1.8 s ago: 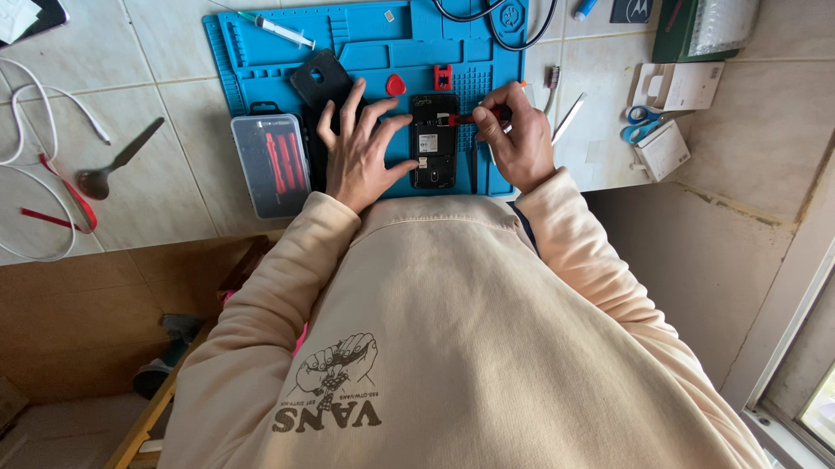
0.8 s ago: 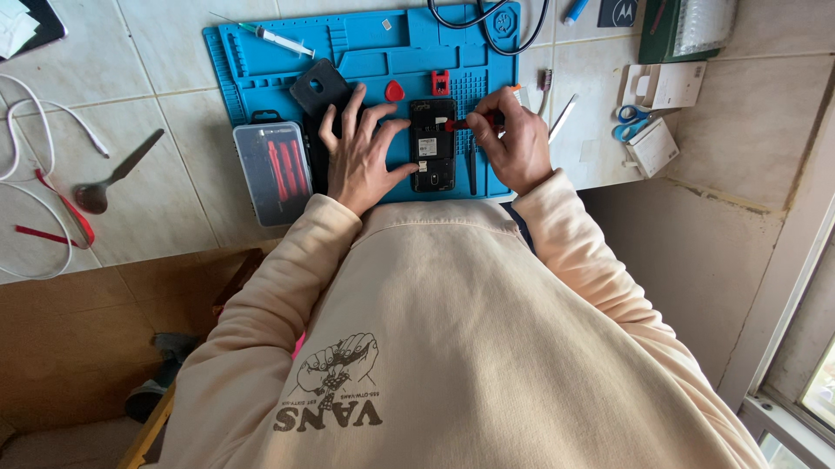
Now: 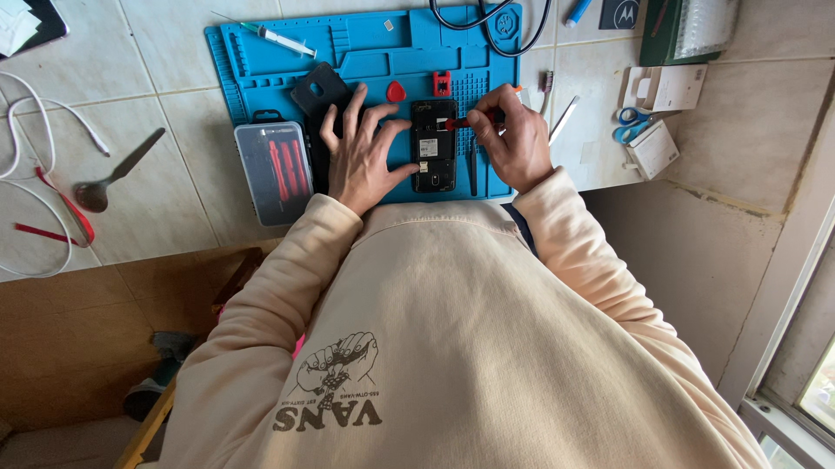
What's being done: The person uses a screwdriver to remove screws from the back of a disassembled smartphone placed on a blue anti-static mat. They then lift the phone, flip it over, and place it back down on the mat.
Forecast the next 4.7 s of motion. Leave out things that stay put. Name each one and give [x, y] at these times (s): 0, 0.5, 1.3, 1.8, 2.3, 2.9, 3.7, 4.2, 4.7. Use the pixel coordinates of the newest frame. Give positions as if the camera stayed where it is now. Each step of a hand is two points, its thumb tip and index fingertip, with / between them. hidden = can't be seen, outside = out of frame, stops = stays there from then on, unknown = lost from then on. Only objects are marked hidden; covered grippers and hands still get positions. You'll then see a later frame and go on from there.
red and black precision screwdriver: [472, 121] [471, 122] hidden hidden [440, 129] [441, 127] hidden hidden hidden
right hand: [472, 114]/[481, 115] [467, 116]/[480, 114] [407, 139]/[420, 119] [417, 115]/[437, 116] [435, 147]/[434, 116] [446, 140]/[433, 108] [429, 130]/[440, 119] [444, 134]/[437, 115] [432, 129]/[425, 110]

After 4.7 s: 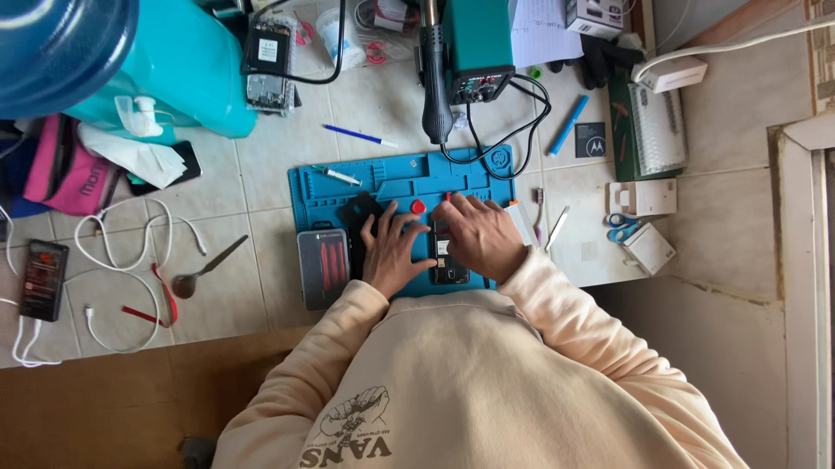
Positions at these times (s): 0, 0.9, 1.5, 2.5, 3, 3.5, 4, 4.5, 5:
red and black precision screwdriver: hidden [447, 238] hidden [454, 232] [458, 230] [456, 231] [457, 231] [458, 231] [483, 233]
right hand: [448, 232]/[442, 218] [447, 240]/[445, 220] [447, 235]/[450, 226] [460, 237]/[449, 215] [454, 226]/[456, 218] [456, 236]/[452, 217] [462, 235]/[454, 216] [459, 233]/[455, 222] [485, 237]/[486, 229]

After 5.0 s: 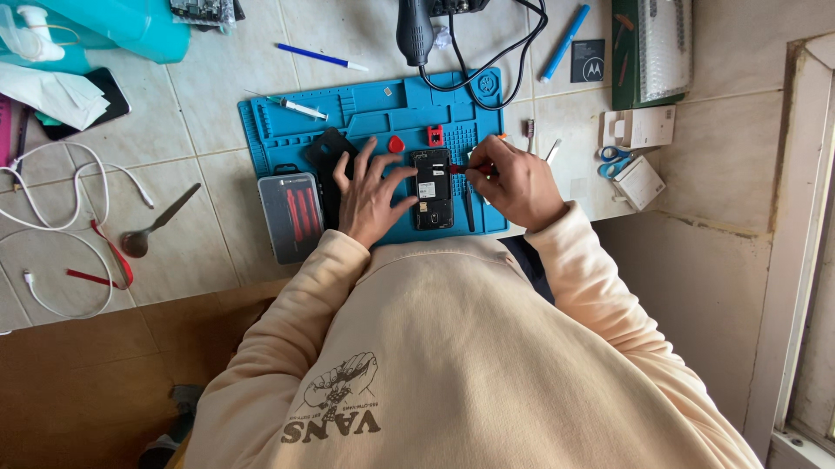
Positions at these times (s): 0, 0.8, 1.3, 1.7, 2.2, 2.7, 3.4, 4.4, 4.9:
red and black precision screwdriver: [470, 169] [470, 181] [471, 183] [472, 186] [470, 185] [470, 182] [468, 165] [461, 168] [459, 169]
left hand: [414, 200]/[412, 174] [409, 175]/[407, 172] [413, 159]/[412, 158] [415, 157]/[413, 154] [418, 157]/[412, 158] [410, 172]/[406, 167] [415, 192]/[405, 173] stops
right hand: [471, 174]/[473, 164] [469, 188]/[472, 175] [471, 189]/[472, 177] [472, 192]/[474, 180] [471, 191]/[473, 180] [471, 187]/[472, 177] [471, 163]/[478, 155] [466, 163]/[469, 157] [462, 168]/[466, 161]

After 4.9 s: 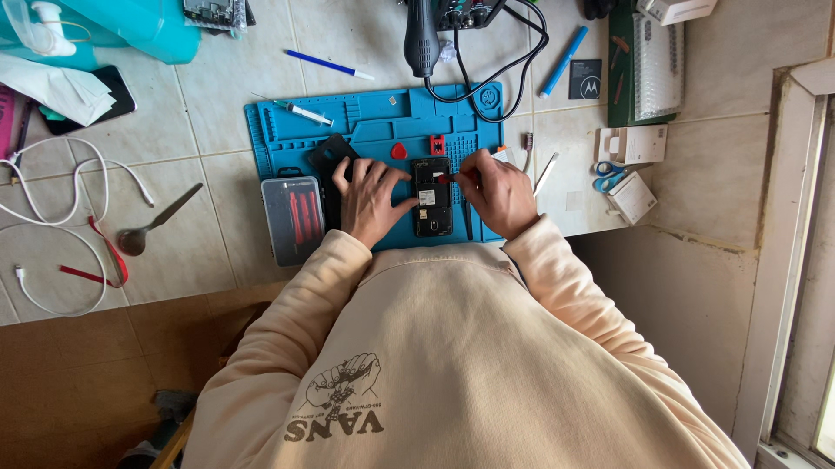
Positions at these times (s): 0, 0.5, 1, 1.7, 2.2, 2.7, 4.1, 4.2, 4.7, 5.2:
red and black precision screwdriver: [457, 179] [444, 182] [431, 185] [470, 170] [480, 175] [481, 181] stops
left hand: [413, 198]/[405, 182] [413, 199]/[406, 182] [413, 201]/[405, 181] [413, 201]/[408, 182] [407, 182]/[410, 175] [415, 168]/[414, 170] [416, 170]/[429, 167] [419, 171]/[429, 169] [408, 177]/[415, 171] [387, 180]/[393, 174]
right hand: [460, 178]/[464, 171] [428, 176]/[433, 177] [426, 181]/[430, 167] [465, 180]/[473, 163] [481, 184]/[491, 171] [480, 189]/[490, 175] [474, 187]/[483, 176] stops

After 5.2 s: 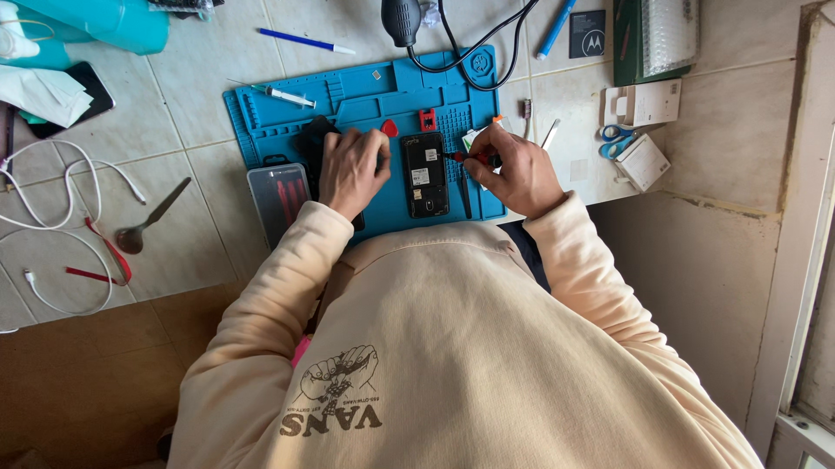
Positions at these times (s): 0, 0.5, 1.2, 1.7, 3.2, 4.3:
left hand: [378, 160]/[383, 154] [382, 164]/[382, 161] [397, 143]/[394, 144] [420, 117]/[414, 115] [405, 116]/[399, 123] [402, 119]/[397, 126]

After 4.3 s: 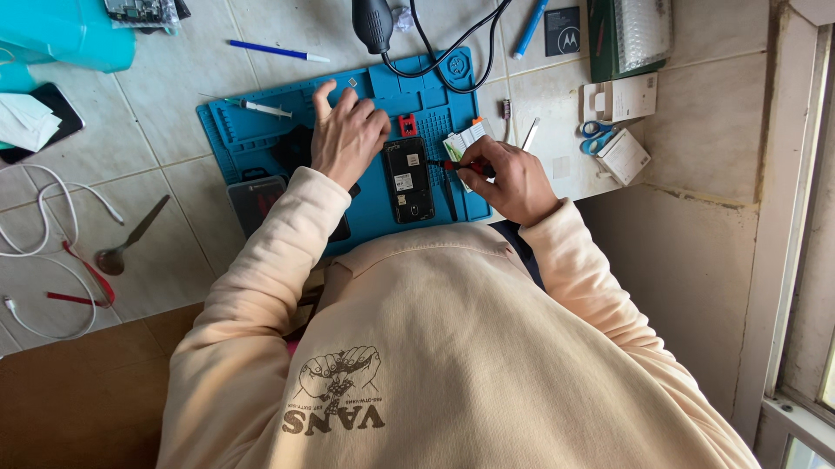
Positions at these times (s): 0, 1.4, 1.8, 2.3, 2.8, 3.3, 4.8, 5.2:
red and black precision screwdriver: [461, 165] [469, 163] [470, 161] [461, 189] [384, 185] [368, 183] [365, 176] [365, 176]
left hand: [382, 127]/[378, 134] [383, 128]/[379, 122] [377, 161]/[364, 170] [388, 182]/[373, 183] [382, 195]/[378, 198] [370, 196]/[355, 197] [386, 220]/[386, 198] [373, 223]/[378, 193]
right hand: [463, 173]/[467, 164] [467, 171]/[472, 159] [472, 167]/[477, 155] [471, 201]/[481, 194] [389, 237]/[387, 218] [437, 202]/[433, 185] [416, 203]/[412, 201] [419, 207]/[421, 207]

